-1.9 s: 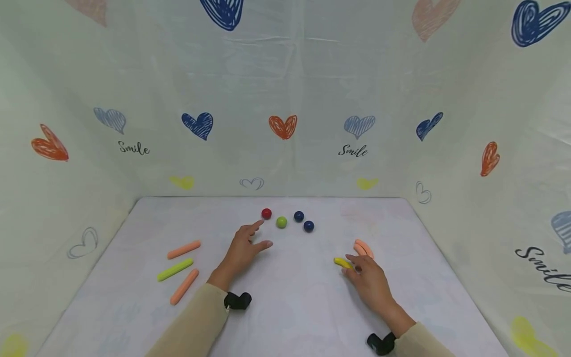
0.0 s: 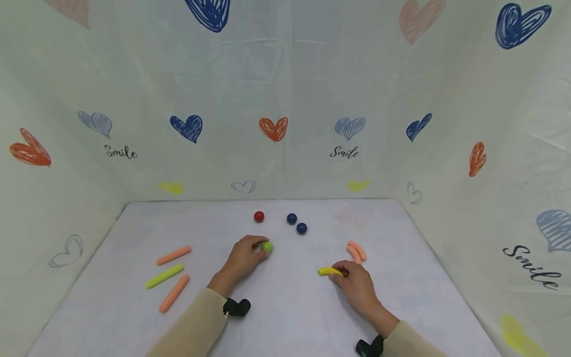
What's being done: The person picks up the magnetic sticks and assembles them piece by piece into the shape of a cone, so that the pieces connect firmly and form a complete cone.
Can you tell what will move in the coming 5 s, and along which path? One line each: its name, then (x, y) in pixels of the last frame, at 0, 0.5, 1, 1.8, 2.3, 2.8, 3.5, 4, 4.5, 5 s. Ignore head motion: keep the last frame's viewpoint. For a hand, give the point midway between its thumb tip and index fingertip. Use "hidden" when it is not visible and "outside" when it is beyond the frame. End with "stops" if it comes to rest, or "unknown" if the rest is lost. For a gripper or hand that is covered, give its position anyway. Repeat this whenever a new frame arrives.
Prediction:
green magnetic ball: (267, 247) (266, 261) (272, 266) (273, 266) (271, 265) (270, 263) (274, 263) (274, 264) (279, 271) (277, 272)
yellow curved magnetic stick: (330, 271) (307, 270) (298, 268) (290, 265) (286, 265) (286, 270) (272, 283) (267, 277) (264, 277) (263, 276)
left hand: (265, 250) (265, 265) (273, 268) (272, 270) (271, 268) (269, 265) (267, 270) (266, 283) (261, 283) (266, 282)
right hand: (330, 276) (307, 274) (297, 272) (289, 269) (286, 272) (287, 271) (275, 283) (279, 280) (281, 274) (275, 278)

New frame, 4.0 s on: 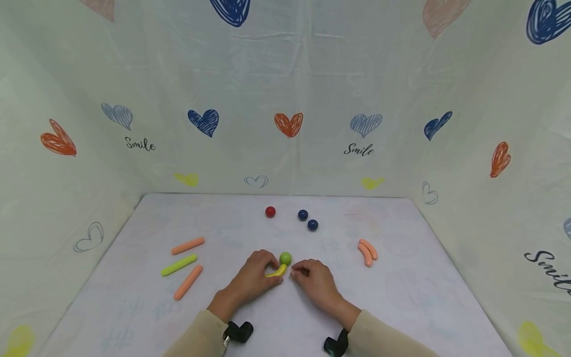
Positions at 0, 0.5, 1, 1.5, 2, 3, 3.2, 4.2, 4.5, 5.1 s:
peach curved magnetic stick: (367, 254) (367, 254) (367, 254) (367, 254) (367, 254) (365, 252) (365, 252) (351, 248) (350, 248) (341, 251)
right hand: (289, 275) (291, 269) (286, 273) (285, 273) (288, 271) (355, 254) (367, 256) (351, 252) (351, 249) (342, 248)

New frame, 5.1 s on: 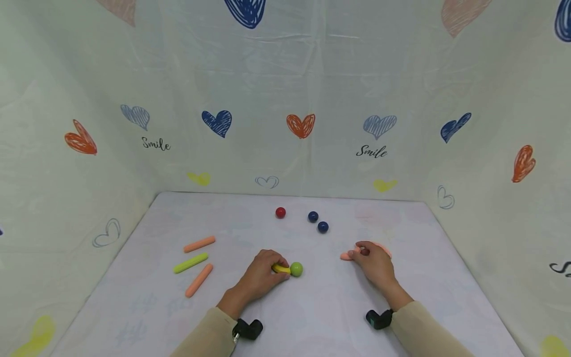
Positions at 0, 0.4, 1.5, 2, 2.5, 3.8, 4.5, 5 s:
peach curved magnetic stick: (352, 254) (347, 255) (337, 255) (328, 258) (313, 260) stops
right hand: (353, 251) (344, 254) (333, 263) (322, 262) (307, 263) stops

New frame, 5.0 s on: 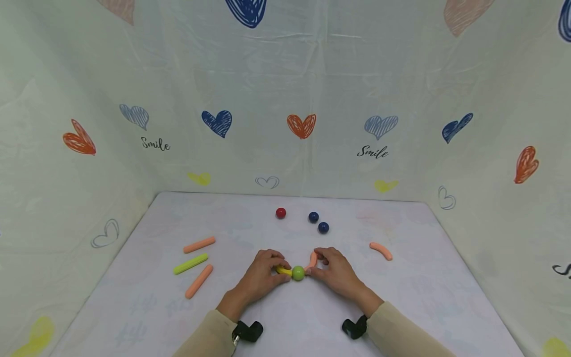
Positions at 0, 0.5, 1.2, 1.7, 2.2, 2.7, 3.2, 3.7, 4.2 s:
green magnetic ball: (298, 273) (301, 270) (305, 267) (308, 265) (309, 266) stops
yellow curved magnetic stick: (284, 271) (287, 276) (294, 280) (303, 285) (301, 288) stops
peach curved magnetic stick: (313, 261) (308, 256) (301, 250) (298, 252) (300, 253) stops
left hand: (287, 277) (288, 280) (295, 285) (298, 289) (294, 279) (279, 239) (273, 216) (278, 215) (279, 217)

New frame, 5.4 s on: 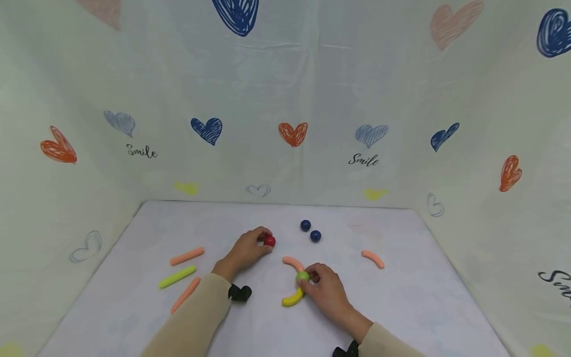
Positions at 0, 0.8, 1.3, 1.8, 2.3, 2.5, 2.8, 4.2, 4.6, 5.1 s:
green magnetic ball: (303, 277) (303, 277) (303, 278) (303, 277) (302, 278) (302, 278) (302, 278) (294, 285) (289, 288) (279, 291)
yellow curved magnetic stick: (294, 298) (293, 298) (294, 298) (294, 298) (293, 300) (293, 300) (293, 300) (281, 299) (274, 298) (262, 294)
peach curved magnetic stick: (294, 263) (294, 263) (294, 263) (295, 262) (294, 263) (294, 263) (294, 263) (293, 267) (293, 270) (292, 277)
red magnetic ball: (269, 241) (276, 259) (279, 258) (279, 257) (278, 259) (278, 259) (278, 259) (280, 257) (283, 258) (287, 261)
left hand: (268, 245) (276, 262) (278, 261) (279, 260) (279, 260) (279, 260) (279, 261) (278, 305) (271, 305) (256, 298)
right hand: (299, 281) (298, 281) (298, 281) (299, 281) (298, 281) (298, 282) (298, 282) (293, 288) (291, 291) (297, 278)

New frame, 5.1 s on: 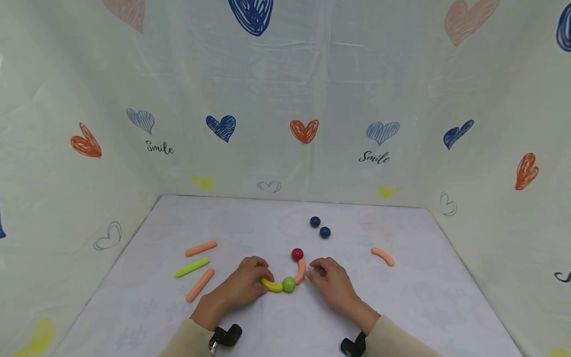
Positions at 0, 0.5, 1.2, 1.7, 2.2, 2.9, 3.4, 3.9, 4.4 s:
green magnetic ball: (289, 285) (288, 283) (283, 285) (286, 289) (280, 285) (279, 284) (279, 270) stops
yellow curved magnetic stick: (272, 287) (273, 284) (271, 279) (275, 283) (271, 269) (275, 256) stops
peach curved magnetic stick: (302, 272) (301, 273) (300, 283) (302, 287) (298, 289) (295, 288) stops
red magnetic ball: (297, 255) (298, 254) (306, 264) (310, 268) (310, 272) (310, 276) stops
left hand: (266, 291) (277, 290) (274, 287) (283, 293) (280, 290) (288, 292) stops
right hand: (306, 273) (298, 255) (304, 267) (306, 271) (307, 276) (308, 282) stops

